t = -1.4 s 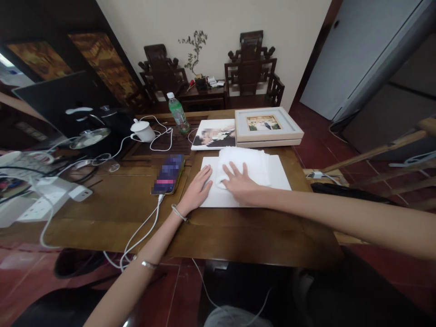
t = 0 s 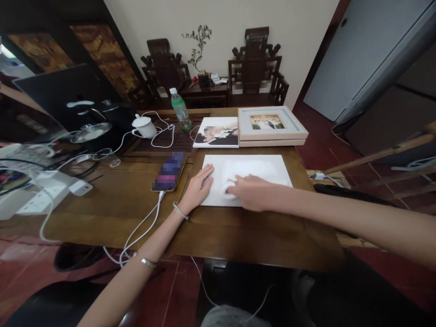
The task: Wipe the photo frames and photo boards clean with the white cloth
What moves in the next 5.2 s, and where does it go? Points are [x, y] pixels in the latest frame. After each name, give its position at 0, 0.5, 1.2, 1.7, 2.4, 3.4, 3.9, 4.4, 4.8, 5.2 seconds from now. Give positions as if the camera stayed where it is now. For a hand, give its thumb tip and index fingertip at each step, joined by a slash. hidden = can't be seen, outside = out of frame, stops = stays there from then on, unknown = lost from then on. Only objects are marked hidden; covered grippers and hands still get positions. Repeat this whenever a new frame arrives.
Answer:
white cloth: [249, 180] [226, 155] [287, 193] [277, 153] [288, 181] [291, 206] [277, 161] [292, 200] [265, 162] [261, 209]
right hand: [243, 196]/[231, 197] [218, 162]/[210, 163] [307, 213]/[290, 220] [280, 160]/[267, 162] [304, 191]/[286, 194] [318, 223]/[291, 224] [279, 175]/[264, 175] [313, 207]/[293, 213] [261, 178]/[245, 175] [267, 234]/[239, 234]

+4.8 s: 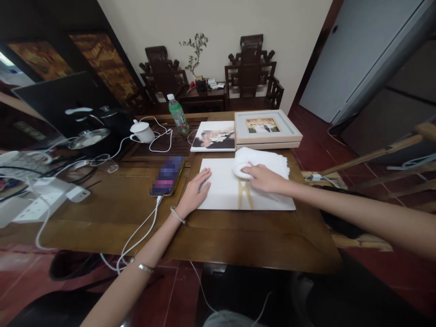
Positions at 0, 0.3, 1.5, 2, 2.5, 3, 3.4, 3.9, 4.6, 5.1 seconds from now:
white cloth: [260, 165] [257, 212] [248, 183] [247, 201] [237, 179] [242, 190] [242, 200] [238, 178] [237, 168] [230, 208]
left hand: [211, 183]/[215, 173] [211, 183]/[215, 174] [211, 183]/[214, 173] [211, 183]/[214, 173] [210, 183]/[214, 173] [210, 183]/[214, 173] [210, 183]/[214, 173] [209, 181]/[214, 170] [209, 181]/[213, 169] [194, 174]/[199, 159]
right hand: [257, 181]/[242, 178] [263, 236]/[236, 237] [246, 201]/[226, 200] [246, 233]/[228, 223] [238, 193]/[222, 193] [242, 217]/[223, 211] [242, 220]/[221, 218] [230, 203]/[218, 197] [232, 186]/[219, 183] [216, 236]/[215, 233]

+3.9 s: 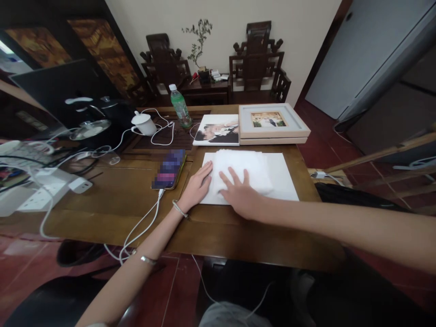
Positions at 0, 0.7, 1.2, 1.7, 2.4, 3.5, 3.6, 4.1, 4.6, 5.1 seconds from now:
white cloth: [241, 173] [240, 163] [233, 203] [241, 156] [237, 152] [277, 159] [277, 157] [288, 192] [275, 151] [290, 199]
left hand: [212, 176]/[217, 165] [212, 175]/[216, 163] [197, 168]/[201, 152] [213, 175]/[214, 163] [213, 177]/[216, 167] [218, 179]/[217, 165] stops
right hand: [233, 198]/[220, 192] [235, 181]/[221, 178] [218, 231]/[217, 228] [238, 171]/[225, 170] [239, 160]/[235, 163] [286, 178]/[271, 179] [283, 173]/[271, 177] [302, 211]/[286, 218] [277, 161]/[271, 164] [302, 218]/[285, 223]

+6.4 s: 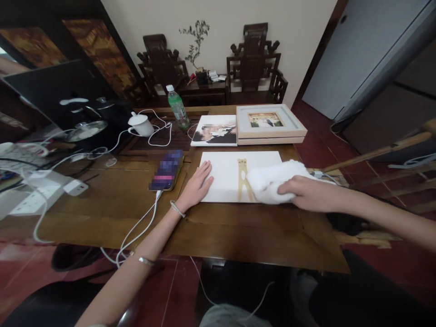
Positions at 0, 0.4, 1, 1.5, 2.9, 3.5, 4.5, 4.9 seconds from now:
white cloth: [282, 182] [273, 155] [286, 191] [254, 162] [252, 203] [243, 169] [237, 167] [243, 205]
right hand: [298, 197]/[283, 202] [274, 173]/[259, 171] [298, 209]/[281, 214] [254, 181]/[237, 178] [252, 234]/[228, 223] [241, 195]/[224, 187] [226, 190]/[216, 184] [227, 232]/[221, 228]

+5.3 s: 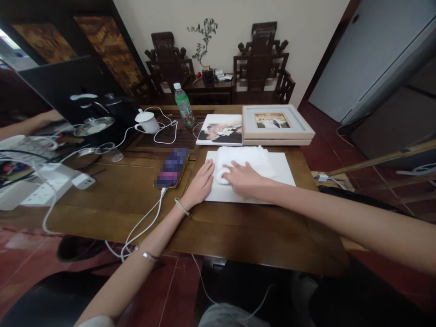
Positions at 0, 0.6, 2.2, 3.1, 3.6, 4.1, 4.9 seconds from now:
white cloth: [244, 165] [234, 196] [281, 156] [276, 157] [291, 193] [276, 157] [285, 186]
left hand: [215, 175]/[218, 163] [199, 165]/[207, 155] [215, 172]/[218, 166] stops
right hand: [236, 182]/[224, 179] [223, 221]/[220, 221] [283, 165]/[274, 167] [275, 171]/[270, 169] [304, 211]/[296, 215] [276, 166]/[272, 166] [295, 203]/[291, 205]

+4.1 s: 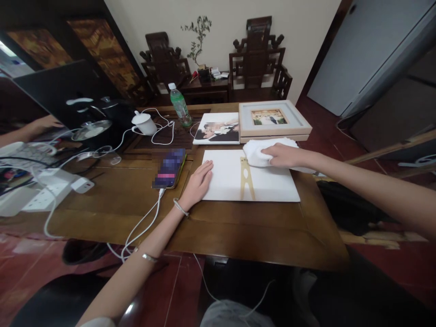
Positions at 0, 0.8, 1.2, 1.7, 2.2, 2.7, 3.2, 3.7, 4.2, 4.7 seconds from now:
white cloth: [272, 153] [282, 182] [272, 155] [281, 179] [279, 164] [280, 170] [280, 175] [277, 163] stops
right hand: [272, 162]/[269, 162] [292, 198]/[288, 201] [273, 166]/[271, 165] [288, 196]/[280, 199] [277, 176]/[273, 176] [280, 187]/[273, 190] [284, 192]/[277, 195] [278, 178]/[272, 179] stops

